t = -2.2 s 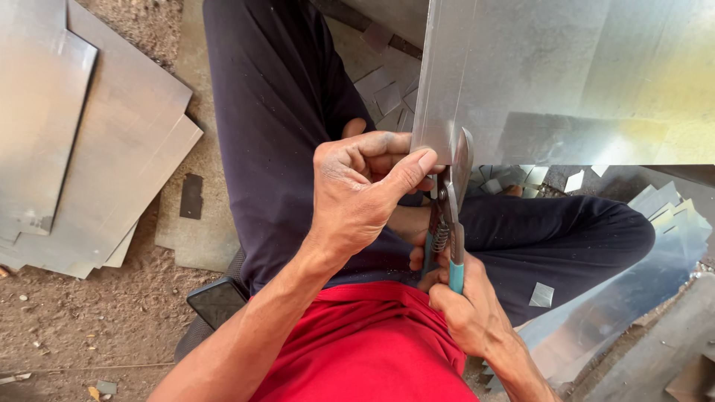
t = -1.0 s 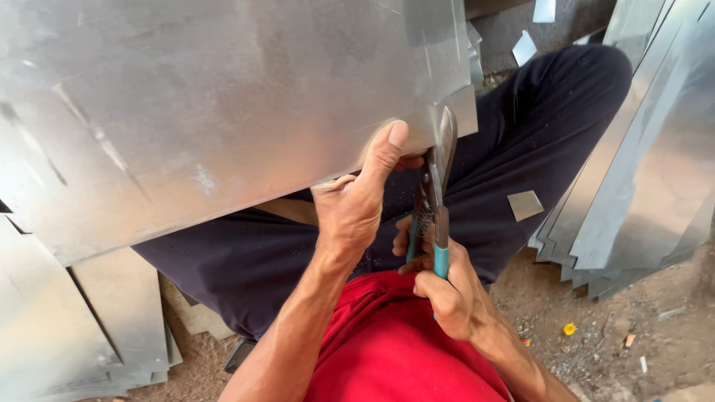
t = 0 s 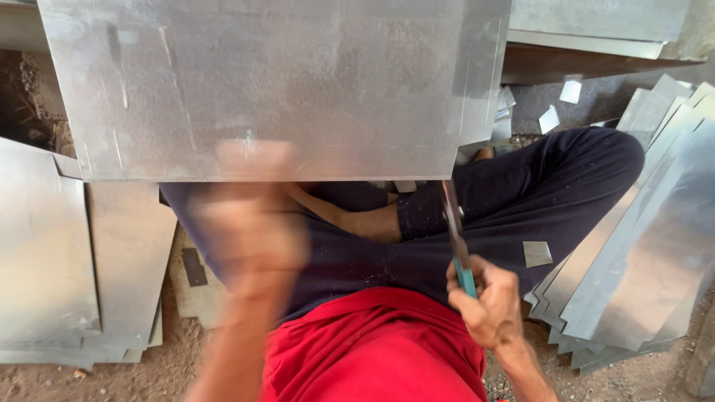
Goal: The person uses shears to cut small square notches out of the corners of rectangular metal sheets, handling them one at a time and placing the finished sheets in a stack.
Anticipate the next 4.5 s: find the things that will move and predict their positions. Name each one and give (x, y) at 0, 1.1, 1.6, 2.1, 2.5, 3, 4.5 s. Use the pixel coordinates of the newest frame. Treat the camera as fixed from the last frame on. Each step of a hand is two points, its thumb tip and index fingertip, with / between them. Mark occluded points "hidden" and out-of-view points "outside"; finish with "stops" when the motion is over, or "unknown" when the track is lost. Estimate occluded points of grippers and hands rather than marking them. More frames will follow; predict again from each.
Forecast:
metal shears with teal handles: (457, 232) (390, 218) (478, 246) (507, 239) (507, 238) (489, 241) (383, 228)
rectangular metal sheet with dark smudges: (274, 73) (385, 84) (311, 78) (377, 95) (381, 94) (326, 81) (383, 101)
left hand: (268, 172)/(251, 141) (304, 169)/(313, 172) (398, 162)/(409, 184) (504, 181)/(502, 171) (504, 180)/(502, 176) (406, 176)/(408, 154) (295, 114)/(302, 155)
right hand: (458, 290)/(451, 283) (401, 283)/(396, 281) (475, 323)/(451, 273) (486, 305)/(469, 259) (489, 290)/(482, 285) (483, 303)/(479, 298) (392, 295)/(389, 298)

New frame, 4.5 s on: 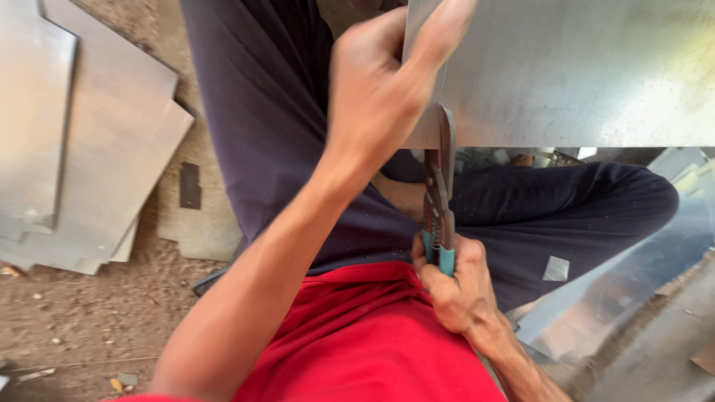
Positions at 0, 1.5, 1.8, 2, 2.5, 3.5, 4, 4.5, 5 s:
metal shears with teal handles: (441, 195) (519, 243) (513, 237) (491, 226) (467, 205) (531, 248) (542, 234) (533, 222) (530, 215)
rectangular metal sheet with dark smudges: (575, 56) (663, 57) (540, 40) (518, 46) (661, 116) (648, 23) outside outside outside
left hand: (448, 28)/(418, 84) (599, 163)/(580, 150) (410, 111)/(411, 92) (319, 97)/(336, 77) (447, 142)/(446, 133) (530, 141)/(514, 157) (594, 174)/(587, 164) (584, 170)/(576, 158) (367, 44)/(359, 51)
right hand: (430, 266)/(424, 268) (506, 290)/(500, 283) (495, 279)/(487, 276) (476, 281)/(463, 273) (459, 285)/(436, 234) (496, 306)/(484, 257) (506, 290)/(497, 239) (506, 266)/(498, 251) (484, 271)/(470, 255)

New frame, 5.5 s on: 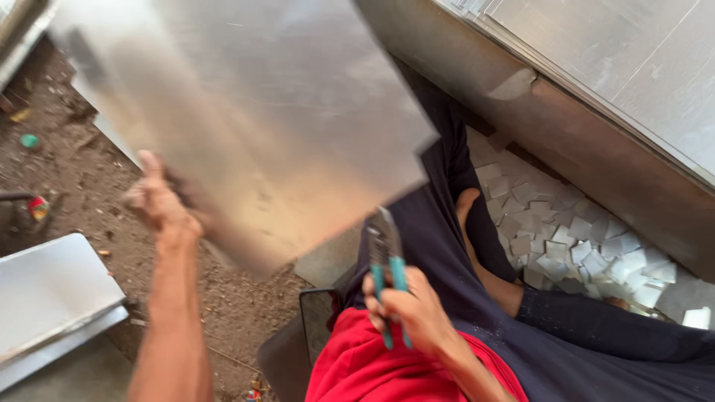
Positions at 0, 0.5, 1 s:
metal shears with teal handles: (388, 268) (451, 257) (549, 322)
rectangular metal sheet with dark smudges: (246, 100) (198, 76) (198, 76)
rectangular metal sheet with scribed line: (631, 56) (631, 56) outside
left hand: (150, 149)/(167, 186) (408, 105)/(402, 57) (555, 132)/(532, 101)
right hand: (390, 299)/(376, 294) (446, 312)/(435, 307) (528, 366)/(515, 357)

